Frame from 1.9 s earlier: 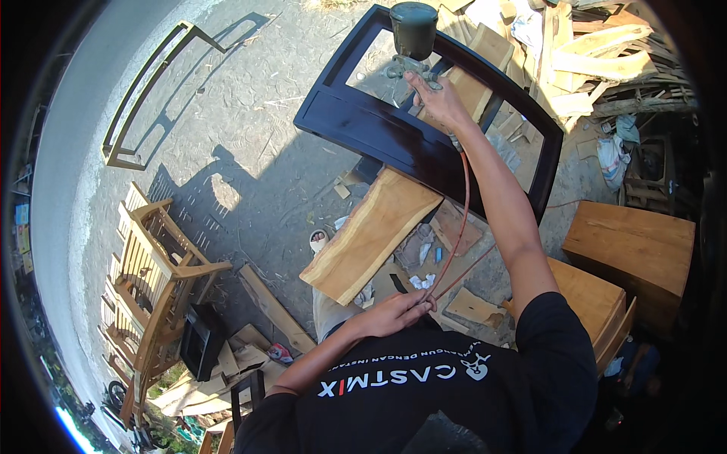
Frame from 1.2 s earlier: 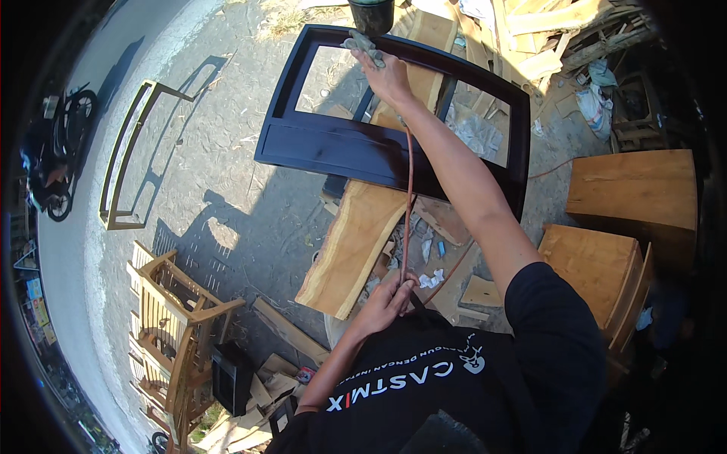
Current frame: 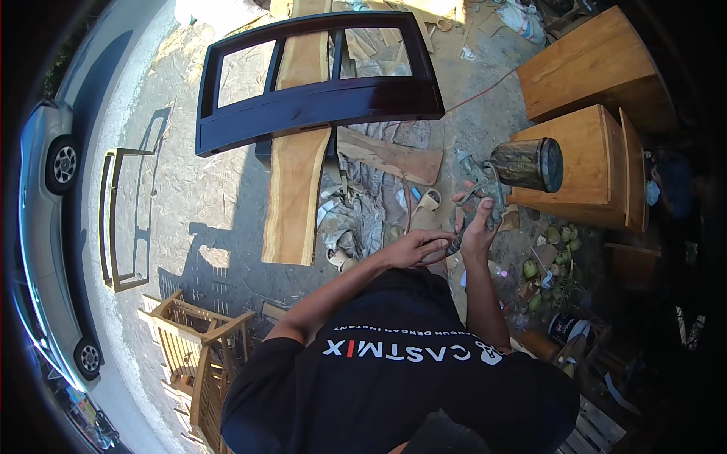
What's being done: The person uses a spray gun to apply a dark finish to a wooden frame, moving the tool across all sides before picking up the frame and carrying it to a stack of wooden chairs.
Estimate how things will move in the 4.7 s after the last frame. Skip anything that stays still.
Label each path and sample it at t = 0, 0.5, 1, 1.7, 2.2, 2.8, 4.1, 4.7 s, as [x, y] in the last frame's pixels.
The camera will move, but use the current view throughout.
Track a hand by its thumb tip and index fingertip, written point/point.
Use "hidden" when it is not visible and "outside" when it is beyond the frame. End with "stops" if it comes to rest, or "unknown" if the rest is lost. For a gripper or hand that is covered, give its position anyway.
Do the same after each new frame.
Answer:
metal spray gun with paint cup: [495, 178] [559, 90] outside outside outside outside [360, 21] [383, 63]
red air hose: [432, 260] [514, 168] [519, 71] outside outside outside outside [336, 6]
left hand: [445, 244]/[454, 238] [528, 138]/[531, 140] [526, 39]/[529, 41] outside outside [361, 6]/[364, 13] outside outside
right hand: [493, 197]/[470, 183] [558, 99]/[539, 96] [546, 5]/[525, 6] outside outside outside [356, 8]/[350, 25] [385, 44]/[373, 68]

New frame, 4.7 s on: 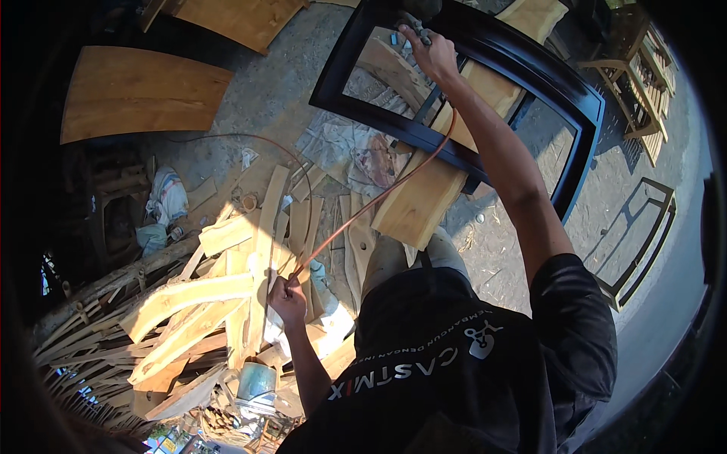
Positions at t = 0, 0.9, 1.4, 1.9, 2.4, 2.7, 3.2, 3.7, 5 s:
metal spray gun with paint cup: [416, 19] [404, 23] [408, 16] [378, 73] [398, 8] [388, 7] [481, 50] [420, 40] [594, 156]
red air hose: [381, 196] [380, 200] [379, 198] [384, 233] [376, 196] [354, 182] [337, 186] [318, 180] [392, 194]
left hand: [289, 277]/[288, 290] [286, 277]/[286, 285] [292, 277]/[289, 279] [291, 283]/[287, 283] [295, 273]/[294, 284] [270, 246]/[272, 254] [243, 214]/[239, 220] [227, 210]/[226, 215] [280, 195]/[270, 199]
right hand: [400, 31]/[417, 42] [391, 41]/[402, 55] [393, 30]/[406, 46] [371, 92]/[383, 102] [380, 24]/[398, 42] [370, 21]/[391, 34] [449, 53]/[466, 75] [394, 49]/[415, 61] [575, 139]/[569, 157]

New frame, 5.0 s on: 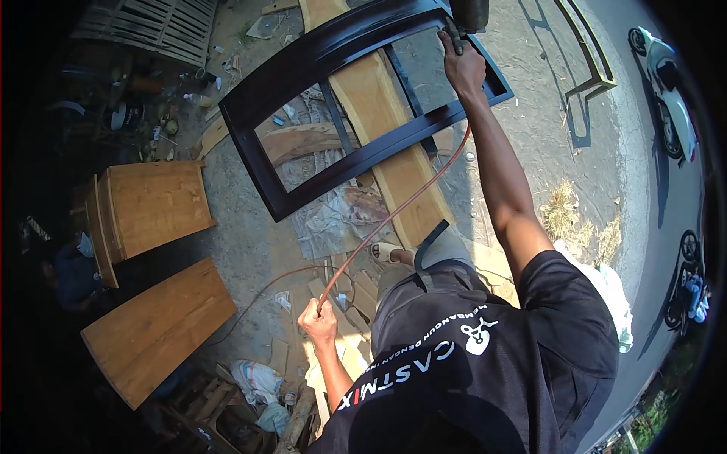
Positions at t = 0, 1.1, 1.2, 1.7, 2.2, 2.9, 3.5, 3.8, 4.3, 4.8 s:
metal spray gun with paint cup: [461, 25] [345, 25] [361, 13] outside outside outside [534, 55] [525, 51] outside [528, 41]
red air hose: [392, 216] [355, 207] [357, 205] [403, 168] [449, 167] [475, 169] [542, 170] [549, 159] [521, 126] [544, 150]
left hand: [324, 299]/[322, 309] [307, 302]/[309, 309] [310, 297]/[312, 307] [351, 268]/[347, 281] [396, 267]/[385, 286] [455, 279]/[453, 298] [528, 240]/[527, 249] [541, 215]/[538, 224] [548, 201]/[547, 213] [548, 214]/[546, 222]
right hand: [437, 34]/[452, 48] [331, 41]/[345, 50] [348, 28]/[363, 36] outside outside/[470, 8] [468, 0]/[459, 16] [547, 68]/[544, 79] [540, 61]/[539, 70] [503, 1]/[497, 13] [548, 53]/[537, 57]

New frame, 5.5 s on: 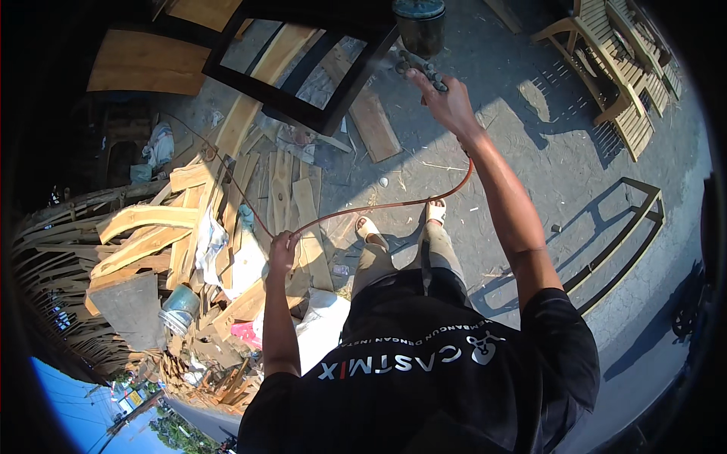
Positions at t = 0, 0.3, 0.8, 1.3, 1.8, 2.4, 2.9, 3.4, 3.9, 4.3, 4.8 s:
metal spray gun with paint cup: [419, 54] [443, 15] [461, 54] [397, 133] [462, 53] [462, 88] [447, 187] [381, 221] [312, 180] [333, 208] [263, 152]
red air hose: [389, 205] [398, 180] [394, 200] [372, 227] [378, 199] [390, 202] [378, 228] [340, 227] [321, 210] [314, 204] [284, 168]
left hand: [298, 234]/[293, 238] [303, 227]/[298, 231] [303, 225]/[298, 229] [299, 237]/[293, 241] [299, 235]/[294, 238] [300, 227]/[295, 230] [270, 249]/[268, 249] [228, 257]/[231, 259] [214, 230]/[217, 233] [203, 204]/[206, 211] [186, 156]/[186, 162]
right hand: [409, 75]/[421, 89] [429, 24]/[444, 45] [449, 69]/[452, 87] [403, 161]/[408, 158] [446, 63]/[447, 82] [457, 105]/[449, 112] [434, 197]/[431, 197] [357, 223]/[365, 221] [294, 189]/[307, 188] [312, 203]/[319, 205] [248, 155]/[263, 156]

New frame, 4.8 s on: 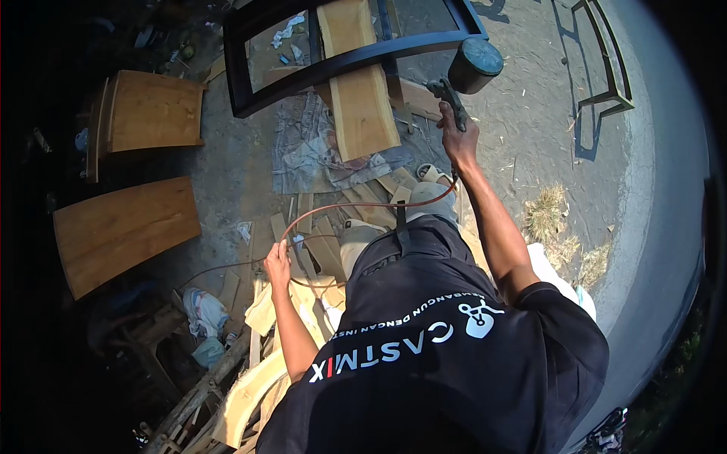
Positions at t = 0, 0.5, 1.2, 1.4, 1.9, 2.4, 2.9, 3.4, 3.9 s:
metal spray gun with paint cup: [458, 89] [339, 110] [327, 109] [273, 83] [200, 52] [179, 41] [183, 26] outside outside
red air hose: [363, 204] [332, 219] [311, 182] [305, 175] [285, 150] [241, 125] [238, 156] [237, 191] [237, 191]
left hand: [284, 240]/[287, 250] [241, 271]/[246, 280] [197, 193]/[199, 199] [193, 176]/[195, 182] [182, 150]/[183, 149] [172, 119]/[173, 122] [181, 68]/[178, 80] [214, 9]/[208, 19] outside
right hand: [445, 102]/[445, 106] [322, 137]/[335, 138] [306, 127]/[311, 132] [258, 101]/[267, 107] [189, 71]/[199, 70] [167, 58]/[176, 55] [170, 44]/[182, 40] [201, 1]/[214, 1] outside

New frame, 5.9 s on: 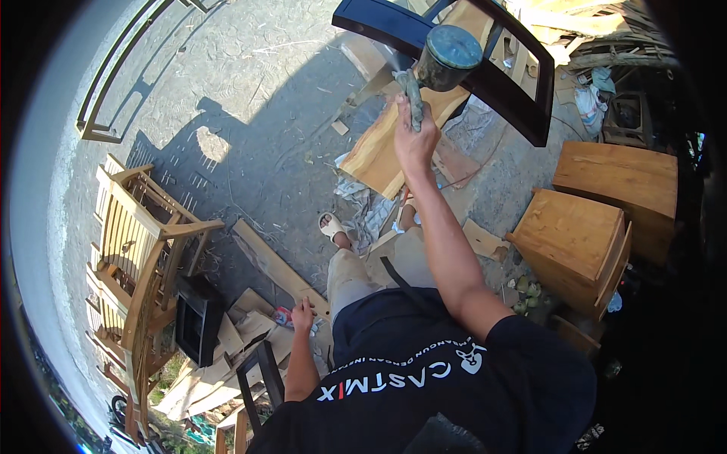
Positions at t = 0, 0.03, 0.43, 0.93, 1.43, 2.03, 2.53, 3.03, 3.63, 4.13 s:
metal spray gun with paint cup: [425, 79] [432, 84] [419, 69] [353, 39] [453, 96] [432, 76] [384, 37] [515, 136] [524, 123] [542, 151]
red air hose: [454, 182] [452, 182] [395, 195] [414, 195] [432, 194] [455, 187] [476, 181] [450, 232] [505, 211] [542, 197]
left hand: [304, 298]/[311, 308] [304, 296]/[310, 306] [288, 292]/[295, 302] [292, 298]/[300, 308] [288, 293]/[295, 304] [286, 287]/[291, 299] [285, 291]/[291, 303] [285, 277]/[287, 291] [303, 261]/[303, 275] [320, 262]/[317, 276]
right hand: [395, 96]/[400, 107] [402, 102]/[407, 112] [395, 90]/[403, 100] [331, 60]/[354, 64] [429, 108]/[436, 116] [409, 96]/[417, 106] [364, 58]/[381, 69] [495, 141]/[491, 146] [512, 133]/[507, 137] [532, 158]/[526, 158]

